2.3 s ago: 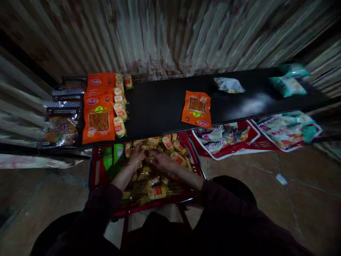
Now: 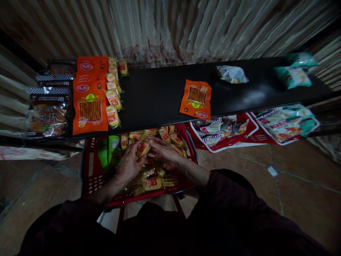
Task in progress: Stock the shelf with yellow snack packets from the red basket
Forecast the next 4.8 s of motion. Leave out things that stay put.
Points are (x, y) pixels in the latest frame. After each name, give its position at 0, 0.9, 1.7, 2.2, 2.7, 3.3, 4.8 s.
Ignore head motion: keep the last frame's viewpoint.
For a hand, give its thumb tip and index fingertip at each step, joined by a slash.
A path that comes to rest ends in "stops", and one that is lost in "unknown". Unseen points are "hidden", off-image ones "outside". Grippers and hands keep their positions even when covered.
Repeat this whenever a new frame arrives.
yellow snack packet with red label: (143, 149) (145, 149) (144, 145) (145, 146) (145, 147) (143, 141) (130, 70)
left hand: (144, 155)/(143, 141) (148, 154)/(146, 153) (142, 150)/(143, 145) (142, 152)/(138, 140) (141, 153)/(139, 140) (136, 147)/(137, 139) (134, 76)/(133, 74)
right hand: (149, 142)/(147, 139) (149, 142)/(149, 138) (146, 151)/(145, 141) (146, 152)/(146, 143) (147, 153)/(148, 143) (146, 147)/(145, 137) unknown

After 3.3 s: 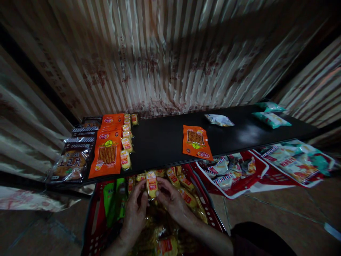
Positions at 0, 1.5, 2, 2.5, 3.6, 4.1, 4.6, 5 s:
yellow snack packet with red label: (152, 184) (140, 123) (136, 123) stops
left hand: (145, 192)/(146, 182) (142, 127)/(142, 125) (141, 127)/(141, 125) (140, 126)/(139, 126) (142, 126)/(146, 123) (142, 126)/(145, 126) (142, 129)/(145, 129) (146, 144)/(150, 141)

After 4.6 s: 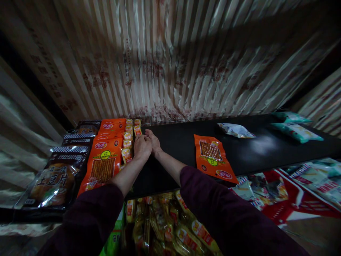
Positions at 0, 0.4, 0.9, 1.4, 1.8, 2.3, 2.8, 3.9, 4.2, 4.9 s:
yellow snack packet with red label: hidden hidden hidden hidden (159, 226) (154, 219) (158, 224) (162, 232) (161, 231) (164, 239)
left hand: (147, 138)/(149, 138) (153, 160)/(157, 156) outside (156, 240)/(158, 229) (158, 232)/(158, 219) (161, 231)/(155, 218) (158, 236)/(154, 229) (168, 250)/(164, 231) (167, 250)/(165, 234) (165, 250)/(163, 230)
right hand: (146, 137)/(144, 130) (149, 156)/(141, 148) outside (169, 250)/(161, 223) (166, 241)/(160, 214) (160, 244)/(155, 215) (167, 218)/(165, 209) (167, 219)/(165, 213) (167, 215)/(163, 205) (165, 222)/(162, 212)

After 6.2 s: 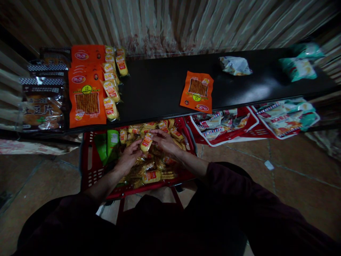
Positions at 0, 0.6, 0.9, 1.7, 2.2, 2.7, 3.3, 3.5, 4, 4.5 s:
yellow snack packet with red label: (147, 142) (148, 145) (143, 143) (141, 145) (142, 146) (141, 143) (139, 142) (140, 141) (143, 142) (145, 140)
left hand: (143, 153)/(143, 140) (146, 152)/(146, 141) (148, 150)/(147, 142) (139, 143)/(138, 143) (141, 144)/(140, 143) (142, 145)/(142, 142) (143, 145)/(142, 142) (140, 144)/(140, 141) (140, 144)/(142, 143) (143, 148)/(142, 142)
right hand: (150, 137)/(151, 133) (149, 135)/(149, 135) (148, 137)/(149, 132) (143, 148)/(144, 141) (144, 149)/(145, 144) (147, 147)/(143, 137) (146, 148)/(141, 143) (144, 148)/(142, 141) (143, 153)/(144, 141) (146, 148)/(144, 143)

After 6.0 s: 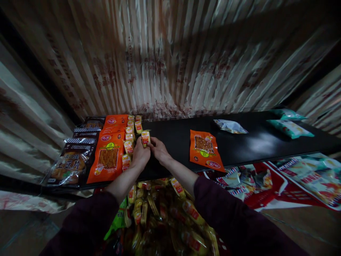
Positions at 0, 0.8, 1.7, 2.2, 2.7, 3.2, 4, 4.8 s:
yellow snack packet with red label: (145, 138) (141, 131) stops
left hand: (148, 146)/(146, 137) (146, 137)/(147, 136) (146, 139)/(146, 136) (146, 138)/(145, 135) (147, 139)/(146, 136) (152, 167)/(152, 158) (161, 237)/(163, 227) (152, 218)/(153, 203)
right hand: (147, 143)/(145, 140) (145, 136)/(143, 134) (145, 139)/(144, 136) (146, 138)/(146, 133) (147, 139)/(146, 133) (150, 166)/(145, 158) (161, 238)/(152, 222) unknown

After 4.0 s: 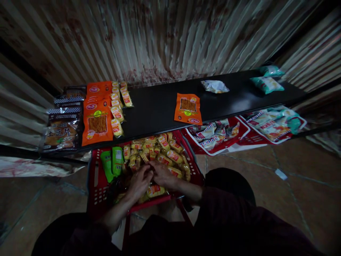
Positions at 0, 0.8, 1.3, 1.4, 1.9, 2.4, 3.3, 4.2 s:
left hand: (151, 172)/(153, 168) (145, 165)/(145, 156) (141, 163)/(139, 156) (142, 162)/(138, 156) (144, 160)/(141, 158) (140, 155)/(136, 152) (140, 156)/(135, 157) (142, 157)/(140, 155)

